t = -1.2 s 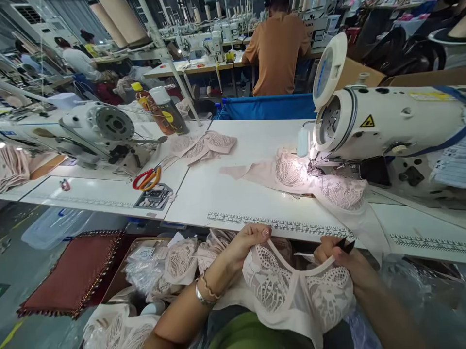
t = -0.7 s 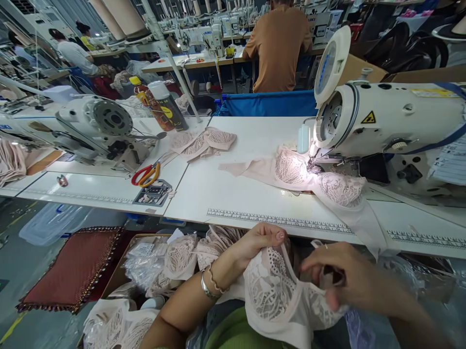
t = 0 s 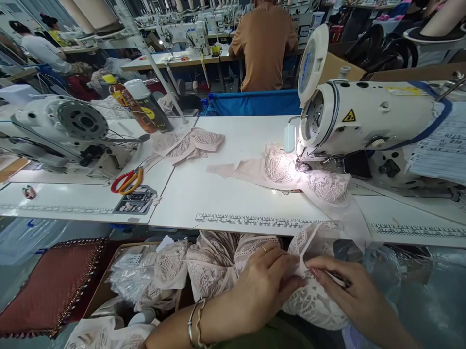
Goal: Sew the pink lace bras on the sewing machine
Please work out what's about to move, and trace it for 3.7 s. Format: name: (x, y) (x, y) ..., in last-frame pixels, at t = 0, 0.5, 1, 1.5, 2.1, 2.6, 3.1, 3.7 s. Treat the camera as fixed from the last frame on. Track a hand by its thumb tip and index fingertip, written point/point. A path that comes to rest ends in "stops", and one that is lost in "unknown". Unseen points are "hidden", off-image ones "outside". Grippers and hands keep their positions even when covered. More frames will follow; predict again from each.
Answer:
pink lace bra: (306, 281) (293, 286) (287, 273) (288, 273) (301, 283) (303, 280) (317, 285) (310, 282)
black thread snips: (336, 279) (351, 286) (363, 270) (377, 262) (365, 276) (383, 258) (381, 264) (367, 253)
left hand: (304, 282)/(304, 265) (286, 261)/(280, 260) (272, 243)/(269, 244) (277, 247)/(273, 244) (319, 265)/(310, 269) (324, 260)/(314, 266) (339, 261)/(333, 256) (344, 248)/(338, 258)
right hand: (306, 267)/(301, 277) (324, 278)/(338, 293) (336, 253)/(344, 264) (345, 257)/(350, 267) (331, 271)/(335, 263) (353, 246)/(359, 262) (347, 249)/(357, 256) (346, 241)/(332, 245)

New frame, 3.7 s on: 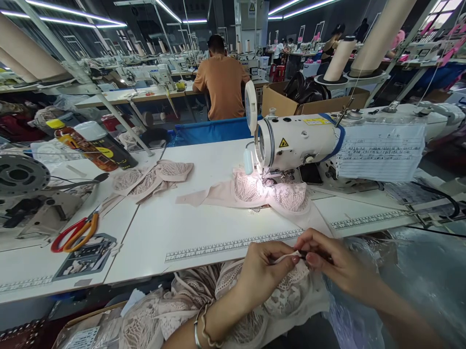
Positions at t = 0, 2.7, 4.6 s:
black thread snips: (320, 256) (299, 201) (280, 194)
right hand: (302, 249)/(296, 254) (289, 200)/(287, 202) (275, 195)/(278, 195)

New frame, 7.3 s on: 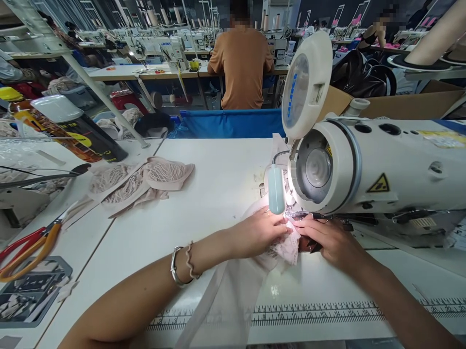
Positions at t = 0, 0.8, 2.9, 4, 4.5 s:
pink lace bra: (275, 233) (263, 233) (275, 228) (263, 210) (259, 202)
left hand: (277, 233)/(283, 238) (296, 330)/(314, 347) (275, 224)/(284, 228) (278, 227)/(277, 229) (279, 237)/(292, 234)
right hand: (326, 233)/(295, 230) (321, 234)/(291, 226) (310, 234)/(291, 232) (321, 231)/(293, 229) (306, 235)/(296, 239)

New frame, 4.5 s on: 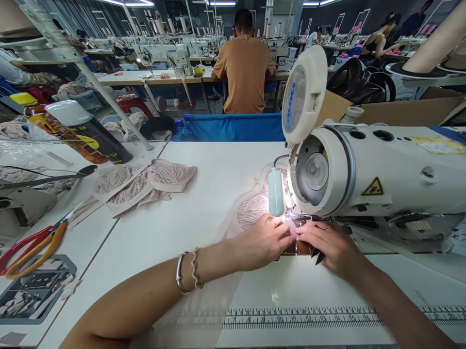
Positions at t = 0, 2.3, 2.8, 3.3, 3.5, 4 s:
pink lace bra: (258, 204) (239, 223) stops
pink lace bra: (147, 182) (156, 180) (186, 217) (257, 302) outside outside
black thread snips: (318, 256) hidden hidden hidden hidden (297, 294)
left hand: (279, 239)/(292, 237) (119, 167)/(110, 160) unknown

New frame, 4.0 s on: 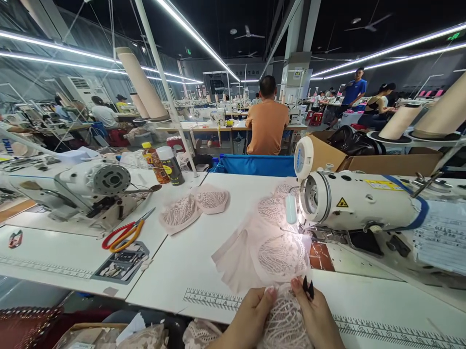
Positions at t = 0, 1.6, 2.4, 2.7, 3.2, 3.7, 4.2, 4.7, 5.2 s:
pink lace bra: (285, 320) (283, 299) (330, 292) (323, 288) (324, 297) (322, 296) (324, 297) (324, 293) (309, 276)
black thread snips: (308, 288) (299, 298) (325, 259) (317, 247) (310, 256) (307, 258) (307, 256) (312, 260) (307, 249)
left hand: (280, 285)/(286, 315) (265, 249)/(266, 262) (318, 297)/(322, 274) (305, 262)/(302, 250) (312, 279)/(303, 250) (310, 278)/(304, 246) (310, 274)/(302, 242) (302, 271)/(306, 263) (297, 258)/(294, 254)
right hand: (292, 275)/(292, 294) (281, 293)/(297, 316) (322, 250)/(323, 258) (310, 244)/(314, 253) (315, 250)/(308, 252) (316, 254)/(300, 242) (317, 253)/(301, 240) (321, 258)/(303, 243) (316, 248)/(306, 246)

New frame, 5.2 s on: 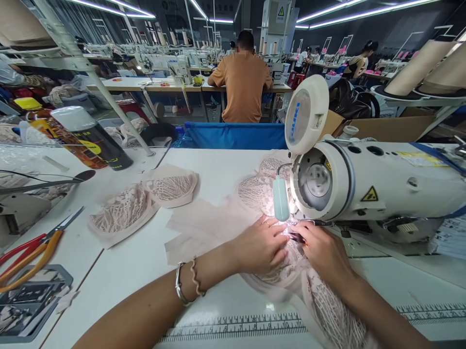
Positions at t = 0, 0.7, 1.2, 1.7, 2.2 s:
pink lace bra: (300, 271) (300, 271) (297, 261) (296, 256) (297, 251)
black thread snips: (297, 238) (313, 257) (310, 250) (313, 250) hidden
left hand: (286, 252)/(282, 246) (296, 266)/(293, 253) (299, 271)/(288, 243) (299, 270)/(288, 237) (297, 262)/(288, 240)
right hand: (307, 236)/(295, 234) (321, 256)/(294, 232) (314, 248)/(291, 229) (315, 244)/(291, 234) unknown

